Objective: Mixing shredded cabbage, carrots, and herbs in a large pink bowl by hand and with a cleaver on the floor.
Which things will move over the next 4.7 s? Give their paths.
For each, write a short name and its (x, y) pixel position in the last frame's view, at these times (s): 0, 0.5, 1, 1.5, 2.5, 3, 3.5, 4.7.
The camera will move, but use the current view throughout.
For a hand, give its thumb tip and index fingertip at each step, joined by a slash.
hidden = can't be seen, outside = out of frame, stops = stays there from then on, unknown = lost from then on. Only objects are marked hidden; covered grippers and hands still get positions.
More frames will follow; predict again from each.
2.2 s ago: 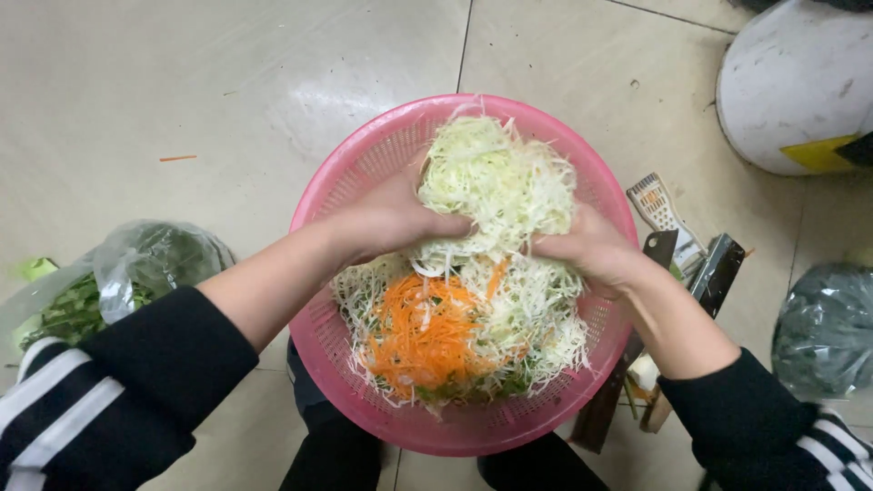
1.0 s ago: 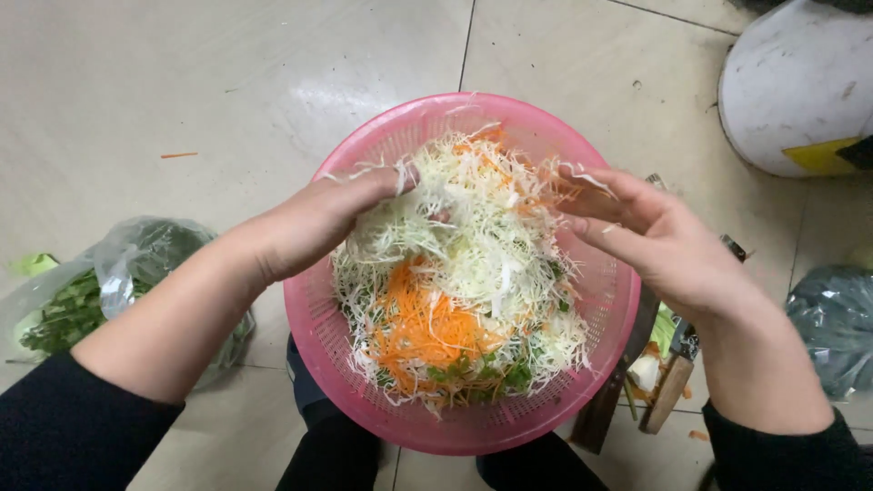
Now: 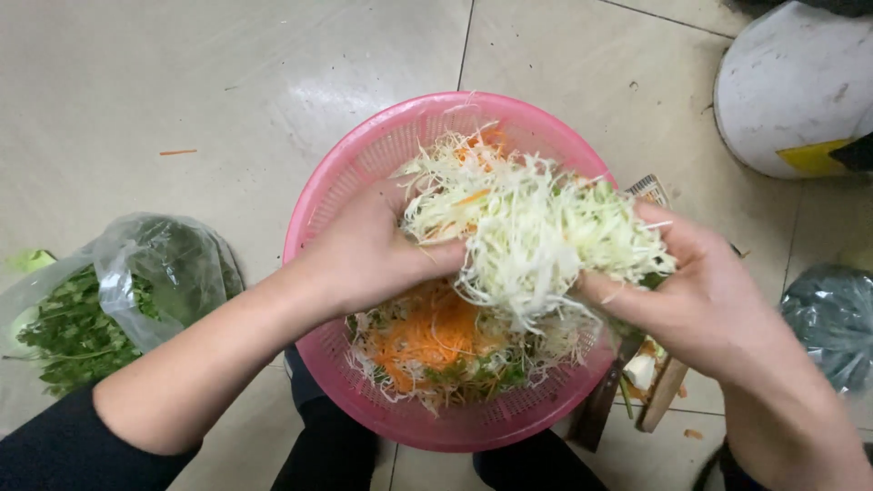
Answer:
shredded cabbage, carrot and herb mix: (498, 252) (502, 245) (458, 269) (463, 278) (485, 264) (461, 262) (487, 245) (458, 251)
left hand: (456, 256)/(453, 221) (428, 234)/(418, 189) (425, 355)/(388, 247) (430, 326)/(441, 258) (424, 280)/(429, 236) (409, 311)/(426, 240) (424, 249)/(442, 179) (387, 220)/(389, 165)
right hand: (585, 293)/(575, 238) (635, 296)/(627, 223) (508, 319)/(551, 212) (532, 333)/(530, 290) (596, 331)/(581, 253) (489, 314)/(490, 218) (580, 278)/(585, 215) (525, 241)/(526, 175)

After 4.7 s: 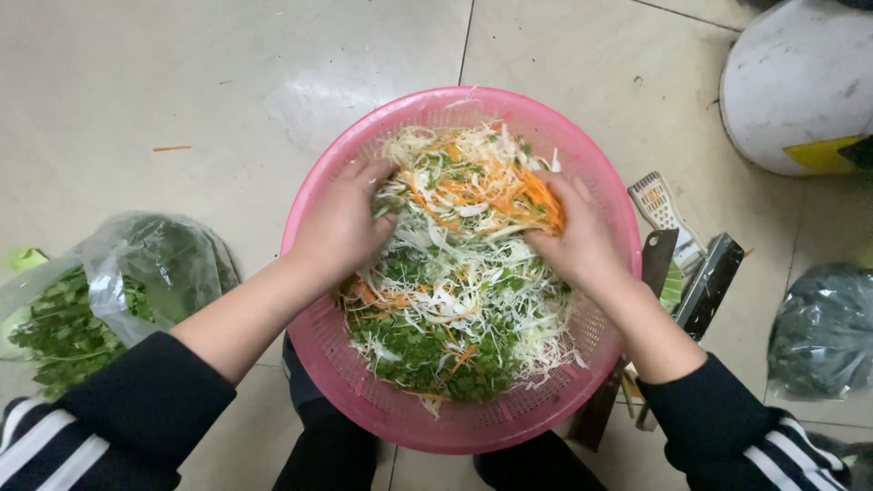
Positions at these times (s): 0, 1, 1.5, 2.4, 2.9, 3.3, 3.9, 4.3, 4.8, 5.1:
shredded cabbage, carrot and herb mix: (461, 252) (479, 258) (473, 249) (534, 246) (526, 271) (500, 279) (462, 261) stops
left hand: (390, 222)/(392, 167) (440, 260)/(465, 189) (454, 221)/(445, 125) (495, 234)/(508, 186) (464, 264)/(527, 208) (444, 324)/(474, 272) (396, 217)/(371, 174) (460, 174)/(396, 166) (446, 196)/(386, 177) (473, 193)/(398, 162)
right hand: (527, 242)/(529, 177) (591, 260)/(583, 198) (514, 222)/(506, 135) (656, 290)/(650, 196) (636, 350)/(608, 226) (632, 367)/(562, 297) (539, 221)/(549, 184) (499, 186)/(521, 176) (491, 208)/(507, 201) (485, 197)/(525, 182)

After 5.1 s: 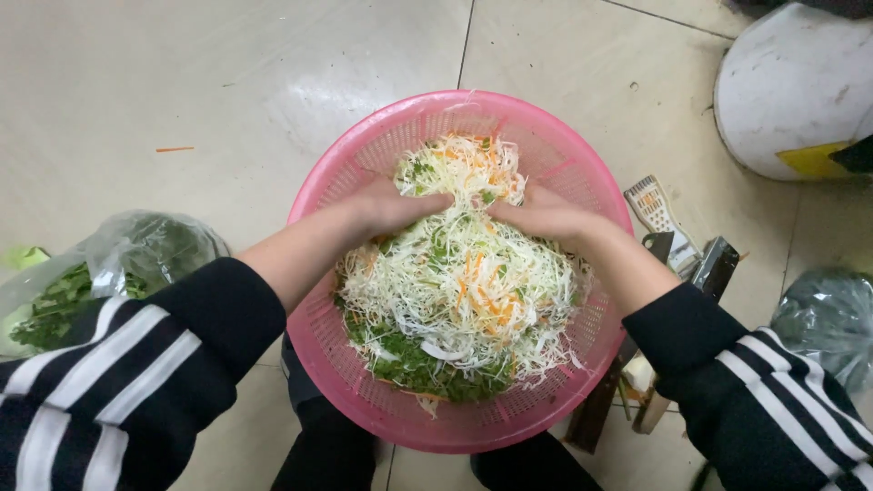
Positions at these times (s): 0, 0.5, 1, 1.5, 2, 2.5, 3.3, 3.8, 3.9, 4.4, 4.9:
shredded cabbage, carrot and herb mix: (460, 269) (460, 265) (469, 251) (503, 212) (569, 240) (470, 298) (462, 287) (458, 294) (460, 293) (458, 283) (459, 282)
left hand: (471, 206)/(396, 176) (456, 249)/(419, 190) (449, 269)/(432, 187) (470, 248)/(433, 104) (494, 290)/(519, 128) (396, 316)/(479, 307) (413, 375)/(427, 350) (381, 303)/(379, 259) (384, 311)/(380, 263) (378, 301)/(376, 242) (405, 284)/(408, 225)
right hand: (482, 209)/(521, 195) (472, 249)/(476, 206) (503, 283)/(494, 214) (515, 283)/(509, 219) (518, 306)/(514, 239) (516, 359)/(518, 308) (470, 386)/(457, 347) (531, 347)/(534, 288) (515, 378)/(507, 338) (461, 317)/(480, 242) (458, 311)/(448, 248)

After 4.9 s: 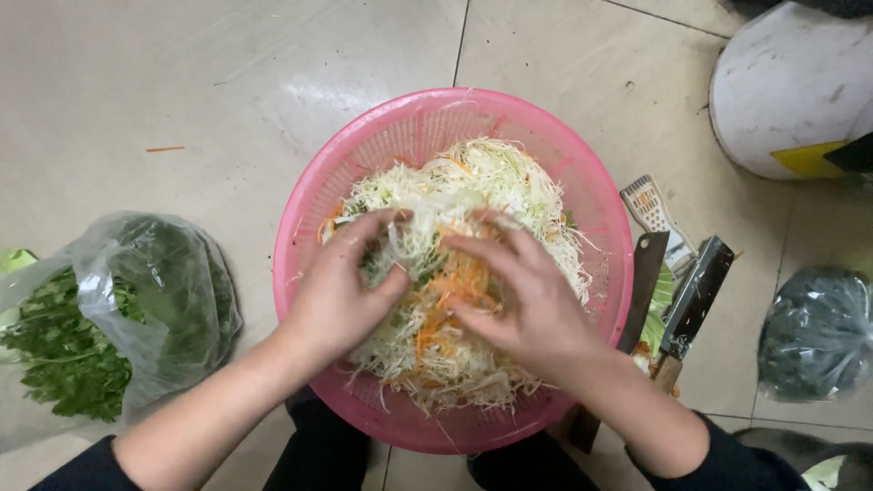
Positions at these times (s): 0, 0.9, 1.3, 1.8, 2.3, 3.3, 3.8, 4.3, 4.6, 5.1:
shredded cabbage, carrot and herb mix: (454, 273) (472, 254) (494, 251) (495, 250) (462, 267) (459, 276) (490, 271) (519, 265) (504, 251) (450, 275)
left hand: (398, 275)/(402, 213) (436, 227)/(457, 151) (479, 238)/(487, 176) (473, 256)/(522, 147) (434, 233)/(442, 136) (432, 334)/(436, 231) (420, 298)/(437, 241) (412, 251)/(419, 199) (436, 263)/(418, 245) (401, 305)/(418, 199)
right hand: (453, 303)/(443, 239) (538, 239)/(534, 212) (620, 254)/(613, 161) (635, 245)/(631, 165) (575, 229)/(561, 146) (538, 324)/(544, 237) (602, 320)/(603, 227) (685, 304)/(730, 161) (648, 314)/(671, 206) (518, 276)/(545, 178)

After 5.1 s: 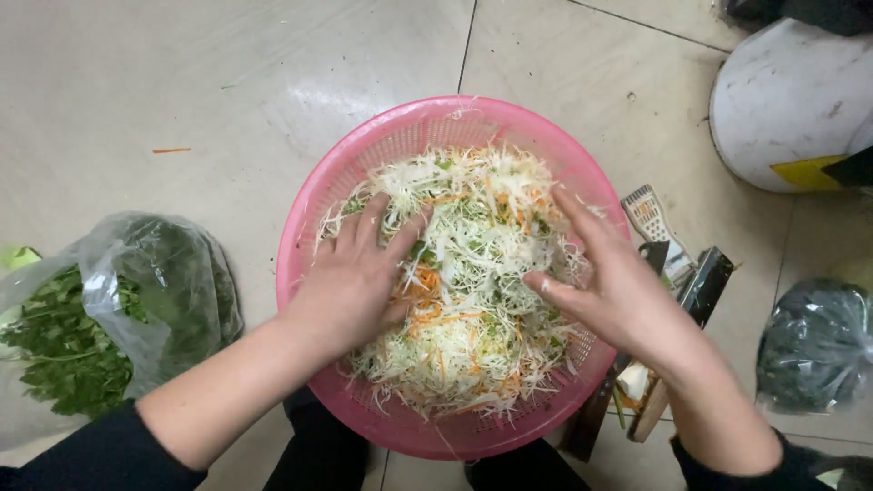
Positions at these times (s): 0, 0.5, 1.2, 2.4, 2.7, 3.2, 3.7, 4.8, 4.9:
shredded cabbage, carrot and herb mix: (457, 277) (463, 273) (461, 279) (462, 276) (465, 278) (453, 273) (476, 257) (449, 273) (448, 274)
left hand: (406, 306)/(427, 201) (452, 284)/(446, 242) (411, 279)/(388, 236) (405, 279)/(407, 247) (390, 295)/(364, 195) (409, 300)/(435, 191) (414, 249)/(431, 198) (432, 291)/(426, 215) (407, 265)/(426, 204)
right hand: (525, 280)/(554, 184) (527, 301)/(526, 230) (548, 322)/(548, 251) (518, 175)/(486, 146) (512, 183)/(489, 172) (491, 307)/(514, 218) (573, 276)/(582, 230) (472, 296)/(531, 190) (499, 280)/(523, 184)

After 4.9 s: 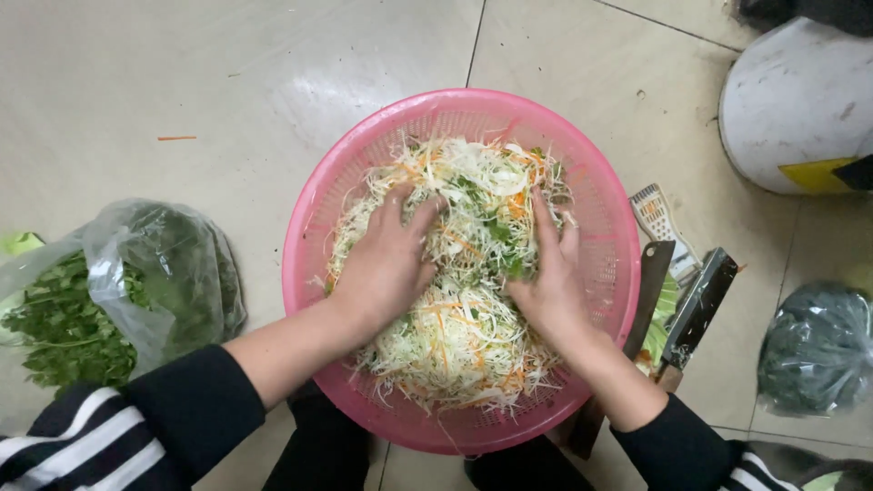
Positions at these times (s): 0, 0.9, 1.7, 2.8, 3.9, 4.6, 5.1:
pink plastic colander bowl: (461, 271) (461, 271) (461, 271) (461, 271) (461, 271) (477, 257) (486, 228)
shredded cabbage, carrot and herb mix: (457, 270) (476, 264) (468, 260) (465, 268) (459, 286) (458, 254) (465, 227)
left hand: (417, 260)/(437, 199) (439, 261)/(437, 199) (467, 303)/(467, 276) (441, 320)/(444, 277) (183, 210)/(227, 183) (259, 241)/(309, 229) (222, 193)/(262, 165)
right hand: (508, 277)/(535, 181) (571, 282)/(586, 184) (502, 337)/(521, 240) (509, 338)/(478, 293) (705, 253)/(681, 231) (596, 285)/(624, 261) (722, 239)/(691, 229)

